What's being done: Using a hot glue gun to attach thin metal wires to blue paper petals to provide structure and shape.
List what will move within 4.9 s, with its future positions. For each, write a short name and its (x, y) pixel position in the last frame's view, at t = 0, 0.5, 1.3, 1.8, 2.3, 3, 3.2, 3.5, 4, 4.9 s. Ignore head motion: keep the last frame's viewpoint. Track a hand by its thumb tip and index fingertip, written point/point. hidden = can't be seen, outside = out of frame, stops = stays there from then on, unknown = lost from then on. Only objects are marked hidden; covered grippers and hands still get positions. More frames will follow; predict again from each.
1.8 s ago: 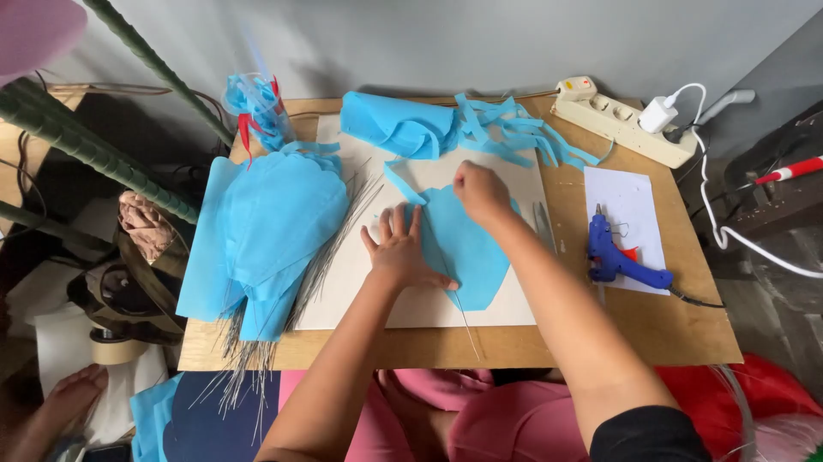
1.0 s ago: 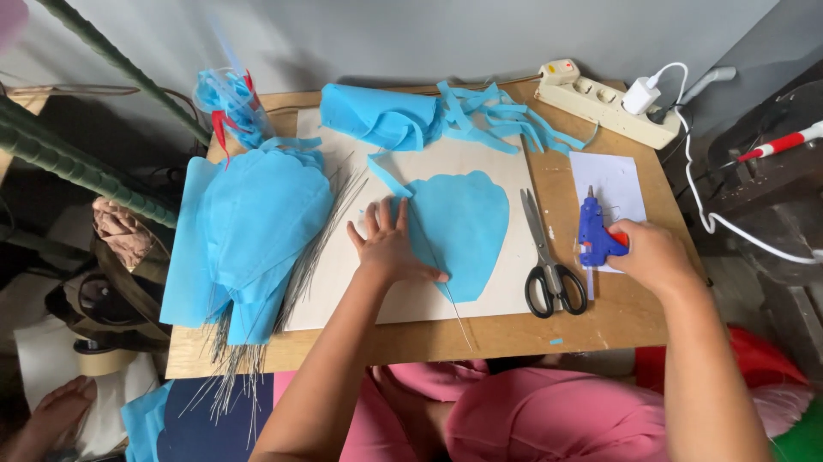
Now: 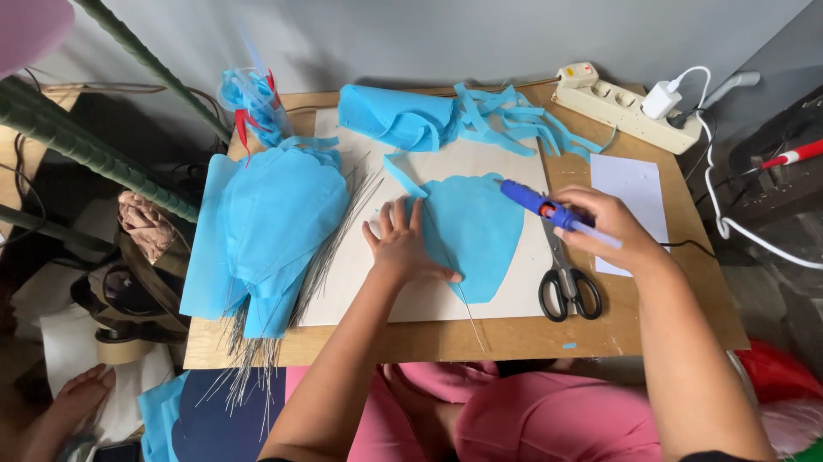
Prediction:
blue hot glue gun: (545, 208) (476, 196) (466, 194) stops
right hand: (562, 238)/(548, 206) (475, 210)/(485, 214) (463, 202)/(475, 208) (463, 205)/(470, 203) (459, 201)/(467, 204) (456, 200)/(474, 206) (457, 201)/(474, 205) (458, 201)/(473, 204) stops

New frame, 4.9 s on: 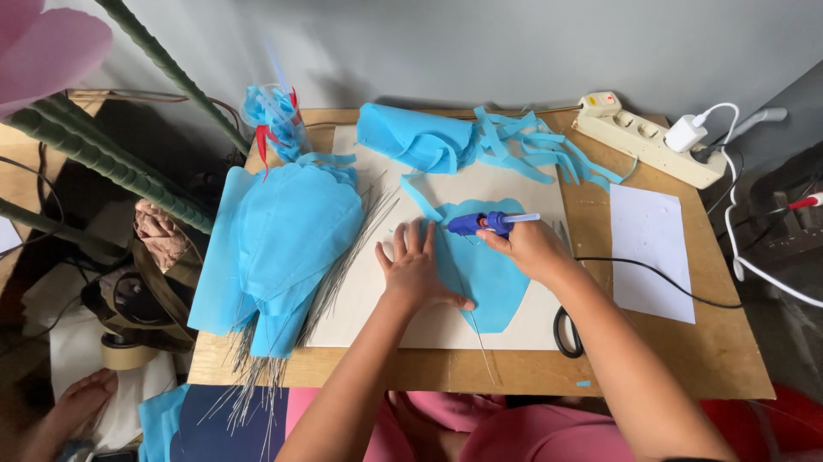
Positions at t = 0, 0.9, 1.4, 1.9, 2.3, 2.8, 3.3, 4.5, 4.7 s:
blue hot glue gun: (484, 223) (483, 227) (484, 229) (482, 232) (475, 226) (482, 236) (487, 232) (636, 259) (636, 259)
right hand: (481, 237)/(494, 235) (481, 239)/(497, 239) (481, 242)/(497, 240) (481, 242)/(501, 244) (474, 237)/(491, 239) (479, 248)/(495, 248) (483, 244)/(496, 241) (508, 235)/(503, 227) (449, 202)/(449, 202)

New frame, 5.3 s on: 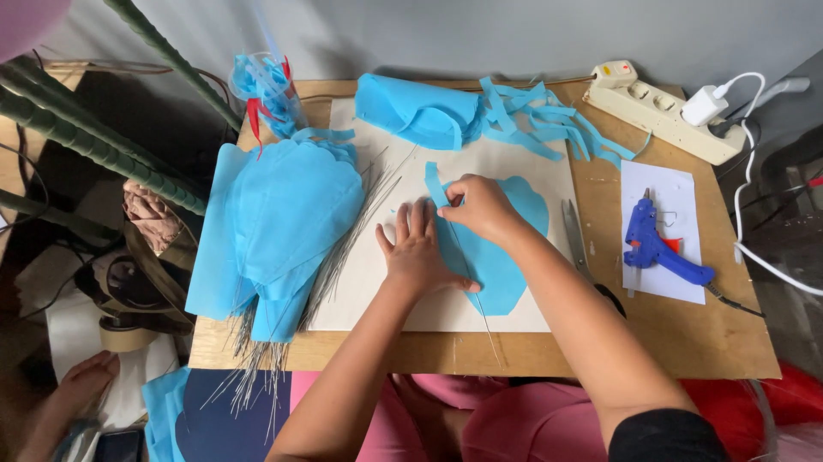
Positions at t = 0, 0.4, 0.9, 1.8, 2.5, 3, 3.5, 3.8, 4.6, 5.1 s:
narrow blue paper strip: (436, 187) (453, 227) (470, 267) (474, 274) (474, 274) (474, 274) (474, 274) (474, 274) (474, 260) (452, 192)
left hand: (474, 288)/(431, 204) (473, 289)/(431, 206) (471, 289)/(430, 207) (471, 287)/(429, 205) (470, 289)/(432, 199) (469, 292)/(439, 202) (469, 287)/(432, 202) (468, 291)/(439, 204) (471, 292)/(447, 214) (472, 287)/(432, 209)
right hand: (445, 213)/(452, 210) (460, 258)/(462, 248) (505, 310)/(475, 292) (462, 221)/(445, 206) (505, 244)/(473, 218) (494, 259)/(469, 239) (461, 208)/(452, 193) (486, 245)/(465, 231) (494, 295)/(499, 294) (448, 164)/(450, 154)

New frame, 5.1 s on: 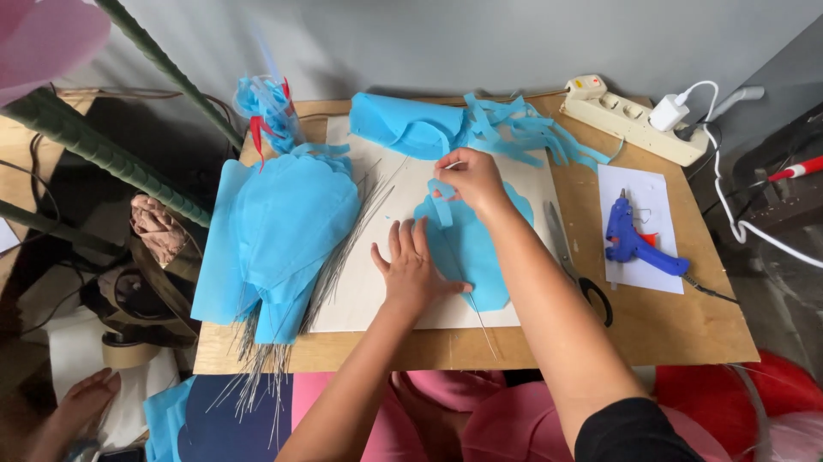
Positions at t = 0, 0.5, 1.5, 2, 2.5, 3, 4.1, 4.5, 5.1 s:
blue hot glue gun: (625, 234) (625, 234) (634, 235) (642, 220) (500, 229) (484, 226) (487, 228) (484, 233) (487, 238)
narrow blue paper strip: (441, 201) (425, 196) stops
right hand: (436, 176)/(437, 168) (470, 169)/(470, 163) (650, 267)/(650, 239) (651, 253)/(653, 216) (503, 242)/(509, 238) (486, 239)/(498, 235) (490, 239)/(507, 242) (483, 246)/(504, 244) (482, 247)/(505, 250)

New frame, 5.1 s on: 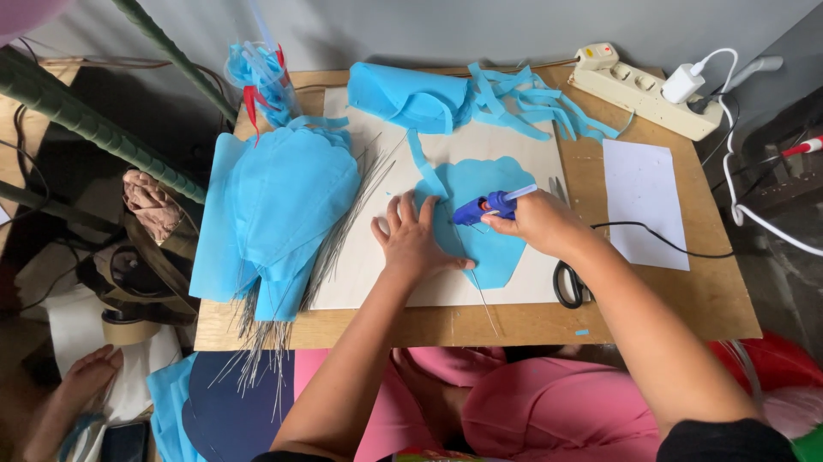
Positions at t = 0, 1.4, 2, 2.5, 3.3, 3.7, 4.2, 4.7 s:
blue hot glue gun: (486, 207) (624, 193) (629, 218) stops
narrow blue paper strip: (423, 166) (423, 166) (435, 175) (465, 204) (458, 238) (460, 240) (457, 233) (466, 254)
right hand: (481, 217)/(505, 221) (644, 216)/(650, 192) (460, 207)/(459, 182) (461, 237)/(470, 228) (470, 266)/(466, 263) (465, 258)/(472, 262) (464, 251)/(463, 236) (466, 219)/(450, 216)

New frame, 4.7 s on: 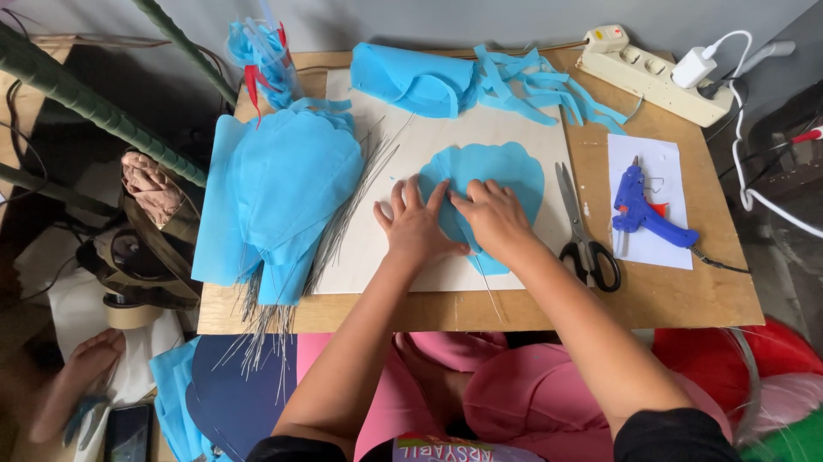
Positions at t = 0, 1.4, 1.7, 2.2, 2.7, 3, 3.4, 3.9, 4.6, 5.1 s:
blue hot glue gun: (634, 203) (634, 203) (634, 203) (634, 203) (634, 203) (634, 203) (634, 203) (634, 203) (641, 202) (652, 198)
narrow blue paper strip: (464, 226) (464, 226) (464, 226) (464, 226) (464, 226) (464, 226) (479, 241) (454, 191) (451, 173) (451, 173)
left hand: (465, 256)/(444, 183) (468, 255)/(436, 183) (470, 257)/(433, 182) (467, 257)/(462, 199) (467, 255)/(465, 222) (467, 254)/(465, 221) (469, 257)/(463, 220) (472, 257)/(450, 207) (484, 255)/(461, 205) (489, 255)/(460, 204)
right hand: (471, 204)/(455, 201) (482, 238)/(465, 223) (478, 198)/(451, 182) (506, 248)/(480, 223) (507, 287)/(494, 261) (489, 283)/(489, 274) (486, 279)/(503, 280) (463, 187)/(471, 189) (672, 231)/(668, 201) (657, 229)/(671, 204)

